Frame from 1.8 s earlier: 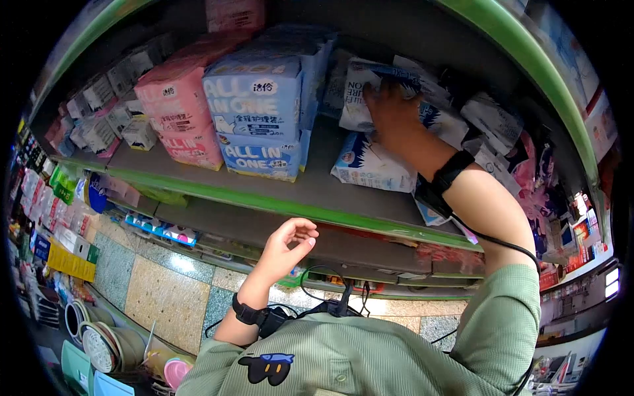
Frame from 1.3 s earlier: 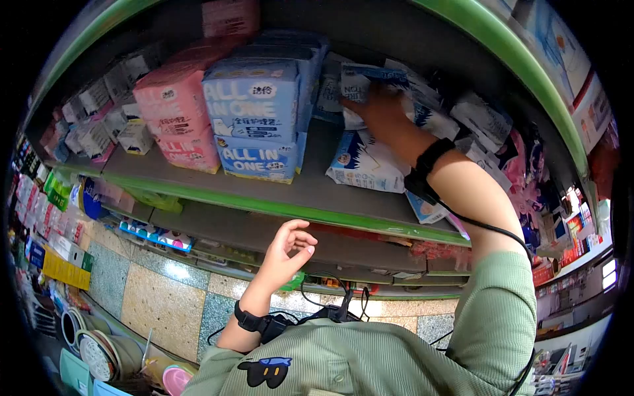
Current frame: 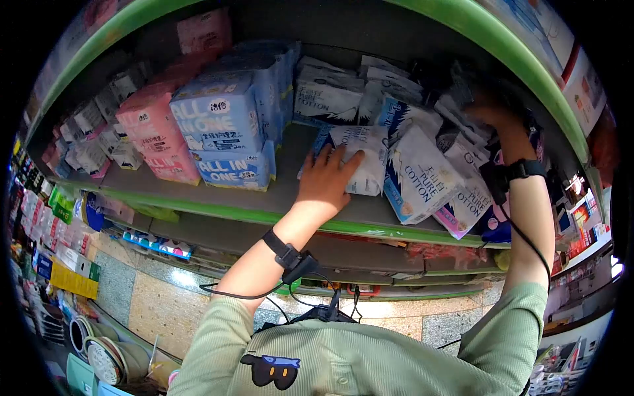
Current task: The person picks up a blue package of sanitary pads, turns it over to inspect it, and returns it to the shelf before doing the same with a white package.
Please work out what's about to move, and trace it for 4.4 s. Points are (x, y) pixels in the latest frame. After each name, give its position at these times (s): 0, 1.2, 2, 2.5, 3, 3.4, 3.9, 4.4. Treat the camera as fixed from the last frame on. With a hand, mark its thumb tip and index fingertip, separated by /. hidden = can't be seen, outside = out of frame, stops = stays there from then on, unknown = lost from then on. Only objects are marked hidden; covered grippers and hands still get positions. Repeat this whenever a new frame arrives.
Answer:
white and blue Pure Cotton pad package: (328, 100) (312, 102) (326, 88) (312, 174) (315, 248) (287, 255) stops
white and blue Pure Cotton pad package: (325, 71) hidden hidden (294, 106) (385, 171) (405, 190) (442, 211) (456, 295)
left hand: (345, 192)/(362, 153) (335, 206)/(335, 176) (333, 208)/(331, 178) (302, 204)/(302, 154) (288, 260)/(300, 212) (245, 254)/(266, 227) (242, 248)/(270, 230) (239, 249)/(263, 232)
right hand: (466, 107)/(462, 75) (311, 113)/(320, 78) (334, 54)/(344, 51) (378, 127)/(386, 126) (422, 234)/(414, 217) (404, 215)/(450, 205) (451, 266)/(461, 230) (460, 276)/(443, 246)

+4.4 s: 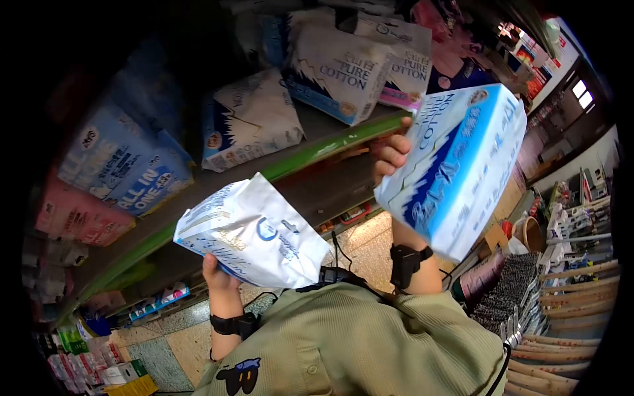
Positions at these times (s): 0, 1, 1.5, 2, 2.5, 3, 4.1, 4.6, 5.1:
white and blue Pure Cotton pad package: (253, 234) (245, 235) (248, 263) (261, 286) (271, 284) (276, 286) (272, 292) (271, 303) (267, 299)
white and blue Pure Cotton pad package: (454, 168) (351, 205) (278, 239) (295, 246) (303, 242) (299, 245) (292, 248) (291, 248) (278, 239)
left hand: (203, 259)/(217, 225) (205, 247)/(210, 228) (239, 244)/(229, 224) (257, 263)/(228, 225) (258, 262)/(256, 250) (257, 262)/(256, 250) (240, 272)/(255, 246) (246, 275)/(255, 244) (233, 285)/(241, 252)
right hand: (445, 146)/(406, 122) (379, 164)/(348, 147) (290, 217)/(286, 177) (296, 205)/(291, 190) (299, 192)/(290, 200) (299, 197)/(290, 204) (292, 203)/(290, 194) (304, 184)/(285, 181) (350, 239)/(315, 196)

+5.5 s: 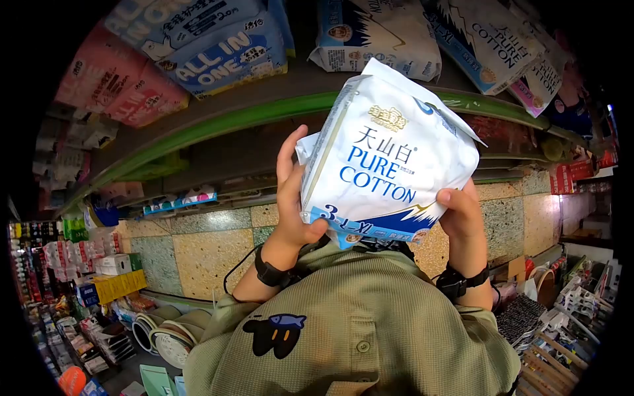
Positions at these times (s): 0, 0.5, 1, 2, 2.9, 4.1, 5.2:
white and blue Pure Cotton pad package: (342, 236) (353, 177) (365, 182) (367, 182) (377, 170) (310, 224) (430, 193)
white and blue Pure Cotton pad package: (391, 158) (478, 198) (496, 218) (499, 229) (437, 236) (409, 191) (419, 255)
left hand: (323, 217)/(331, 157) (328, 177)/(312, 175) (334, 176)/(320, 175) (338, 176)/(332, 173) (366, 169)/(375, 160) (360, 165)/(370, 149) (425, 238)/(393, 220)
right hand: (442, 192)/(427, 144) (488, 165)/(442, 136) (494, 170)/(448, 143) (483, 196)/(439, 200) (405, 201)/(362, 242) (477, 186)/(443, 183) (497, 207)/(479, 208)

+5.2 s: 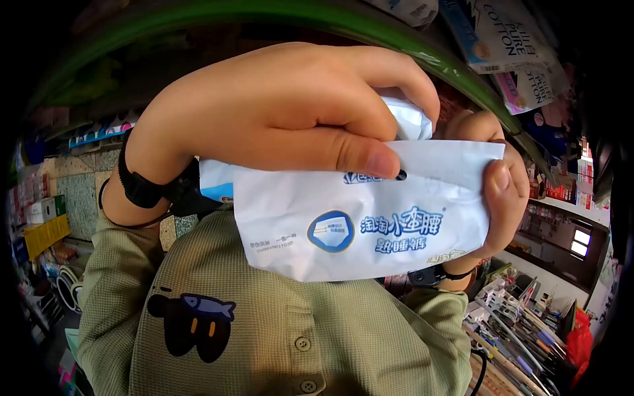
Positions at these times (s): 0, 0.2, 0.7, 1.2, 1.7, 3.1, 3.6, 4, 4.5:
white and blue Pure Cotton pad package: (401, 121) (409, 130) (213, 176) (275, 125) hidden (220, 113) (216, 101) (249, 101) (360, 185)
white and blue Pure Cotton pad package: (367, 210) (366, 217) (340, 182) (456, 127) (282, 155) hidden hidden hidden hidden
left hand: (384, 183)/(332, 151) (388, 196)/(328, 155) (340, 142)/(305, 135) (256, 87)/(238, 89) (299, 75)/(319, 67) (189, 115)/(171, 123) (168, 113)/(148, 127) (160, 90)/(142, 100) (339, 120)/(353, 120)
right hand: (490, 170)/(459, 166) (495, 182)/(461, 173) (440, 245)/(411, 117) (478, 174)/(522, 133) (328, 174)/(311, 10) unknown

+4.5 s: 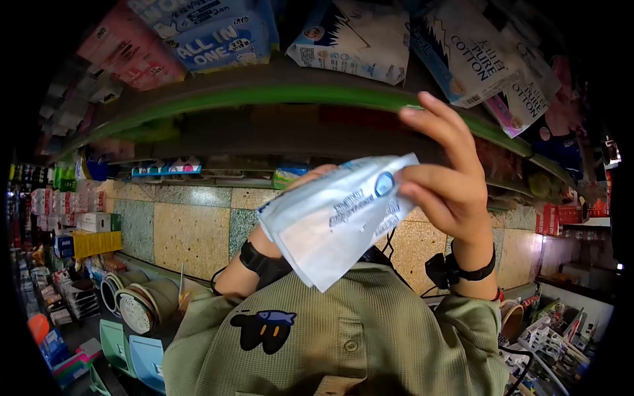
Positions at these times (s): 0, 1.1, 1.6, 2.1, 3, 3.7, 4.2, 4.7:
white and blue Pure Cotton pad package: (337, 216) (393, 237) (388, 192) outside outside stops
white and blue Pure Cotton pad package: (352, 42) (352, 42) (352, 42) (352, 42) (352, 42) (345, 30) (337, 19) (276, 117)
left hand: (332, 174)/(347, 172) (310, 244)/(327, 201) (351, 187)/(391, 185) (262, 170)/(284, 165) (256, 156)/(270, 150) (290, 159)/(294, 144) (315, 76)/outside (215, 168)/(221, 104)
right hand: (403, 187)/(403, 162) (503, 206)/(464, 190) (424, 251)/(449, 113) unknown

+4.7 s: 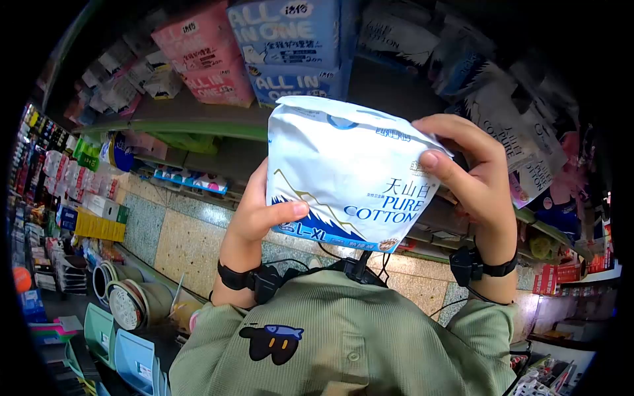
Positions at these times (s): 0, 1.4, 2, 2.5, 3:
white and blue Pure Cotton pad package: (352, 176) (378, 213) (397, 47) stops
left hand: (303, 208)/(305, 150) (357, 181)/(394, 188) (325, 190)/(348, 192) (324, 193)/(345, 193) (342, 206)/(359, 206)
right hand: (427, 158)/(423, 133) (410, 246)/(418, 142) (398, 58)/(403, 15) (390, 47)/(397, 14) (518, 67)/(515, 48)

